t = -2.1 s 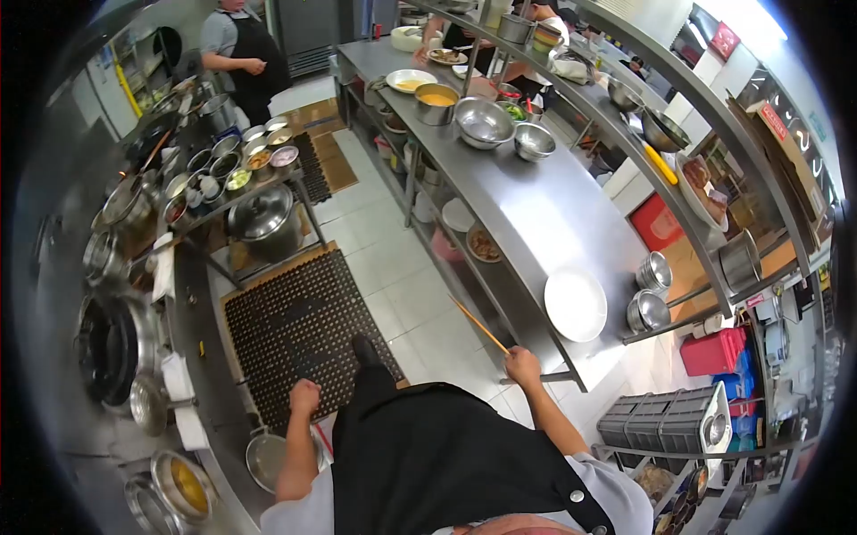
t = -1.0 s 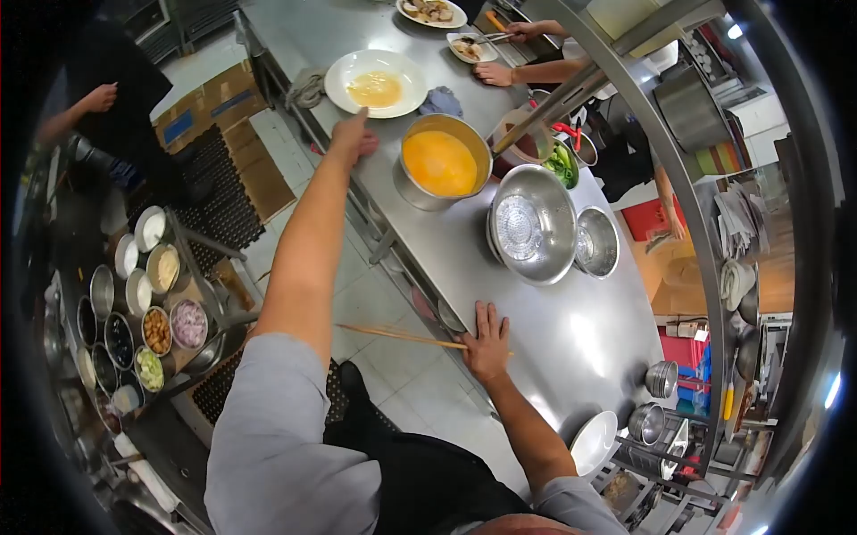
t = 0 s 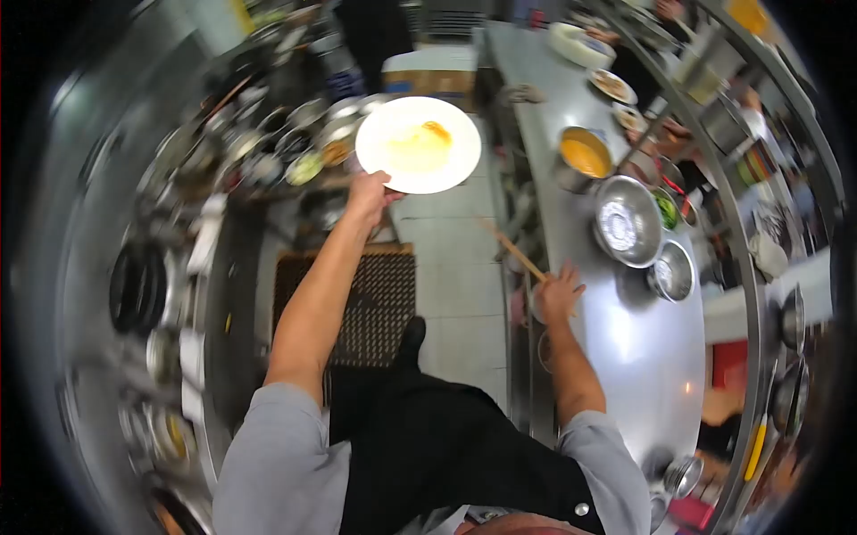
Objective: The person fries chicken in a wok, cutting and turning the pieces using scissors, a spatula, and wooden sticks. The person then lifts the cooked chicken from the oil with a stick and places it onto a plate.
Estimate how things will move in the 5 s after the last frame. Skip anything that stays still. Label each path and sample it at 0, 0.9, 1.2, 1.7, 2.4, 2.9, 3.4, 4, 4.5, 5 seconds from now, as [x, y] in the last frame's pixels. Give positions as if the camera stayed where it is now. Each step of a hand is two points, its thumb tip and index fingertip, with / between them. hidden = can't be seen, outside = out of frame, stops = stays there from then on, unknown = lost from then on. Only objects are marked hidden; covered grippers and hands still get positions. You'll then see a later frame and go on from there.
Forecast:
long wooden stick: [517, 253] [215, 473] [172, 531] [159, 523] [149, 514] [171, 514] [161, 523] [152, 531] [157, 531] outside
white plate with oil: [418, 144] outside outside outside outside outside outside stops
whole fried chicken: hidden [169, 522] [169, 522] [169, 522] [167, 524] [168, 513] [153, 517] [145, 526] [150, 527] outside
left hand: [390, 172]/[395, 167] outside outside outside outside outside outside outside outside outside
right hand: [544, 279]/[549, 274] [242, 480]/[244, 472] [176, 524]/[174, 520] [157, 514]/[156, 511] [145, 506]/[145, 504] [177, 513]/[178, 509] [170, 524]/[170, 520] [160, 532]/[158, 527] [163, 532]/[162, 527] outside

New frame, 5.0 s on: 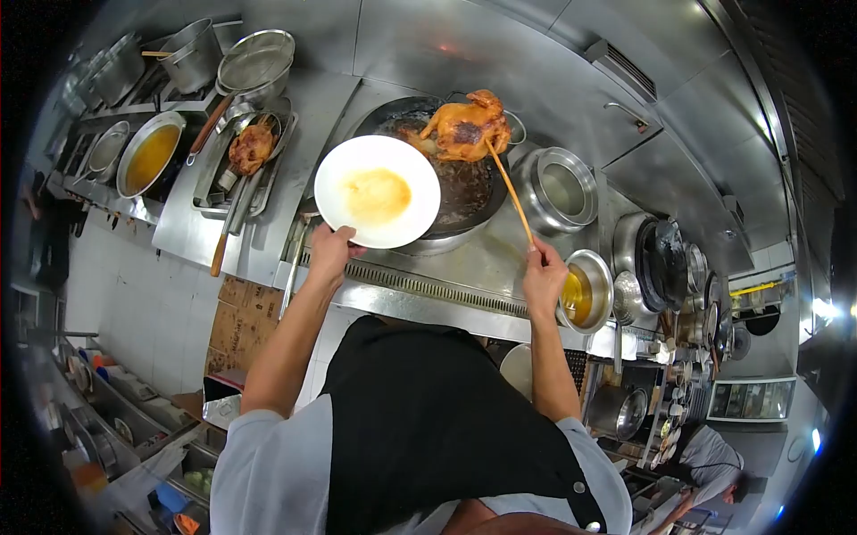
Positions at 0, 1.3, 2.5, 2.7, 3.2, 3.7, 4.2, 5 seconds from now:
long wooden stick: [510, 191] [559, 257] outside outside outside outside outside [642, 534]
white plate with oil: [378, 191] [448, 221] [619, 494] [624, 507] [638, 525] [643, 524] [641, 523] [643, 532]
whole fried chicken: [467, 128] [445, 207] [623, 488] [628, 503] [641, 522] [646, 522] [642, 521] [643, 530]
left hand: [352, 225]/[353, 214] [416, 250]/[415, 236] [611, 493]/[614, 486] [621, 504]/[623, 499] [640, 519]/[639, 519] [644, 521]/[644, 520] [643, 520]/[642, 519] outside
right hand: [533, 245]/[534, 237] [613, 306]/[612, 298] outside outside outside outside outside outside

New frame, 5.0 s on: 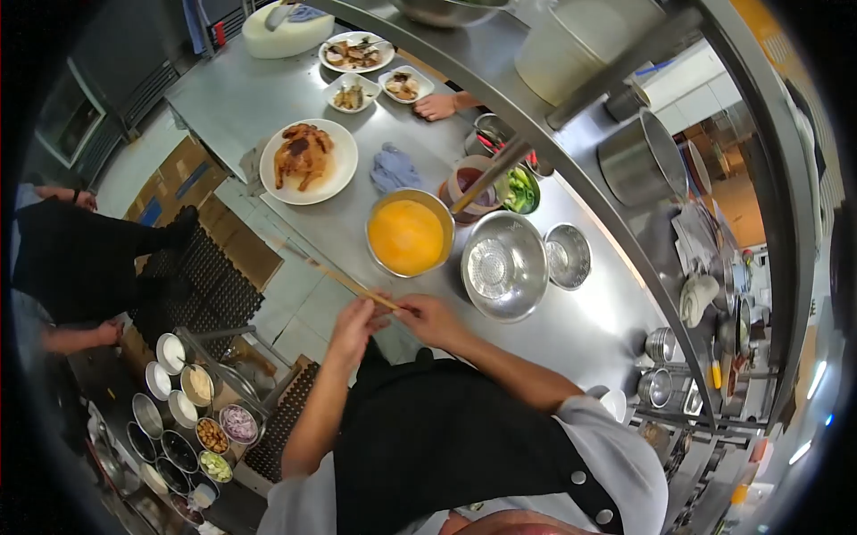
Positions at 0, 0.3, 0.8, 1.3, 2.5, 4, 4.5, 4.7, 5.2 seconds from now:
long wooden stick: [351, 285] [303, 351] [347, 445] [385, 491] outside outside stops
red-handled scissors: [526, 155] [526, 155] [485, 139] [554, 188] outside outside stops
left hand: [368, 297]/[380, 289] [344, 346]/[359, 339] [383, 476]/[384, 478] [418, 513]/[415, 513] outside outside stops
right hand: [399, 309]/[397, 303] [447, 306]/[441, 299] [498, 151]/[494, 146] [562, 184]/[555, 182] outside outside stops

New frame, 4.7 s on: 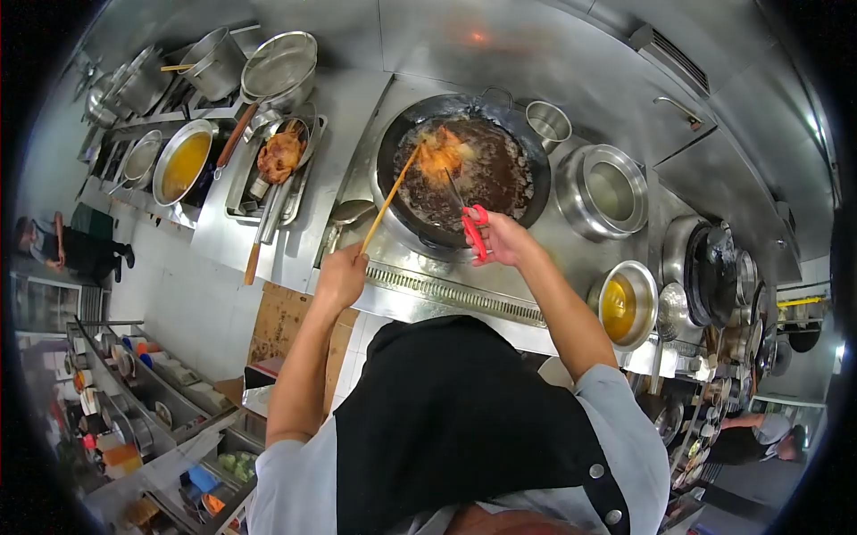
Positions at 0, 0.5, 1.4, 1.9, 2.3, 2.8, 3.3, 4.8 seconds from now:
red-handled scissors: [467, 217] [464, 206] [453, 193] [449, 193] [448, 171] [508, 224] [514, 180] [510, 208]
right hand: [472, 205]/[466, 226] [466, 195]/[464, 216] [449, 190]/[453, 199] [449, 183]/[449, 204] [443, 160]/[440, 175] [505, 226]/[505, 231] [520, 187]/[522, 190] [523, 221]/[531, 213]

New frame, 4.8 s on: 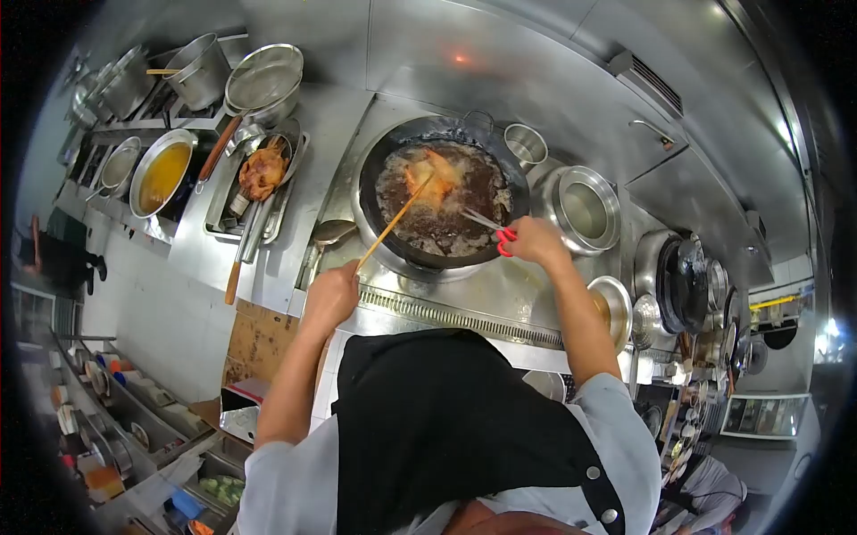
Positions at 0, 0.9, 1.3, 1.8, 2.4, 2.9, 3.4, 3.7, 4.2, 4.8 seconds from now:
long wooden stick: [394, 222] [395, 217] [433, 245] [461, 283] [434, 267] [480, 236] [469, 215] [438, 224] [444, 234] [454, 204]
red-handled scissors: [495, 230] [527, 327] [550, 371] [574, 477] [578, 475] [592, 438] [585, 435] [576, 440] [567, 435] [555, 436]
fried chicken piece: [431, 181] [438, 179] [473, 215] [490, 259] [486, 257] [499, 254] [485, 228] [491, 219] [492, 214] [507, 167]
left hand: [355, 275]/[355, 264] [368, 247]/[369, 244] [394, 281]/[396, 271] [428, 313]/[423, 304] [402, 274]/[398, 268] [456, 211]/[447, 205] [452, 192]/[443, 188] [402, 232]/[397, 231] [408, 261]/[402, 261] [420, 239]/[415, 240]
right hand: [508, 242]/[515, 235] [528, 345]/[534, 332] [548, 390]/[553, 375] [571, 488]/[575, 478] [574, 484]/[579, 476] [589, 450]/[594, 442] [581, 446]/[587, 439] [573, 451]/[577, 445] [563, 446]/[569, 438] [551, 445]/[556, 438]

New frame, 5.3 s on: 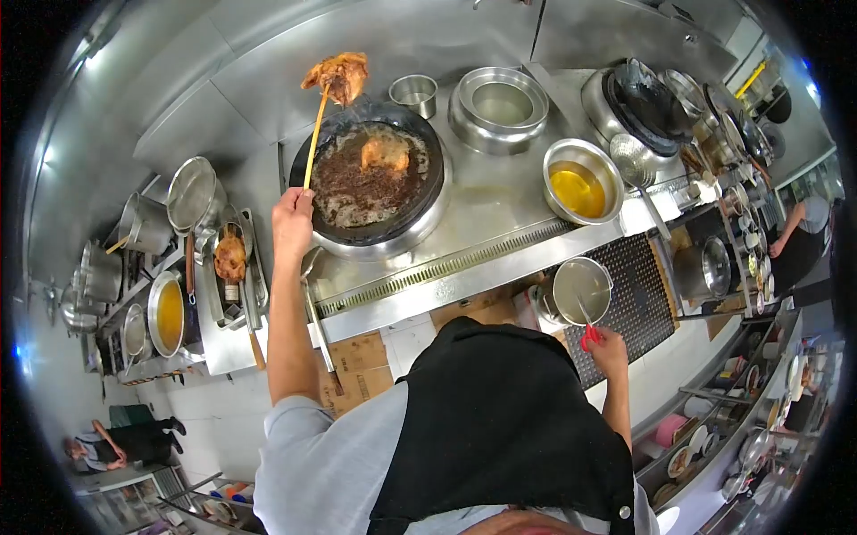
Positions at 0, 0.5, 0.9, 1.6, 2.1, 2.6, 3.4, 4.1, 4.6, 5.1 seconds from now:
long wooden stick: [316, 138] [347, 186] [335, 193] [417, 155] [681, 235] [762, 352] [804, 374] [797, 368] [795, 374] [762, 364]
red-handled scissors: [589, 328] [579, 333] [567, 317] [660, 402] [670, 444] [701, 452] [759, 432] [778, 412] [777, 418] [757, 455]
fried chicken piece: [337, 78] [369, 127] [349, 129] [486, 111] [735, 235] [778, 358] [808, 380] [802, 371] stops
left hand: [309, 188]/[312, 195] [344, 227]/[341, 230] [337, 233]/[333, 236] [423, 191]/[412, 190] [660, 264]/[656, 264] [753, 353]/[750, 350] [800, 373]/[799, 372] [794, 367]/[793, 365] [789, 374]/[786, 374] [755, 365]/[755, 363]
right hand: [588, 337]/[592, 327] [578, 342]/[582, 333] [569, 327]/[574, 315] [656, 412]/[655, 412] [667, 450]/[666, 449] [702, 453]/[698, 453] [758, 434]/[756, 435] [780, 410]/[777, 413] [776, 420]/[775, 421] [757, 456]/[757, 454]

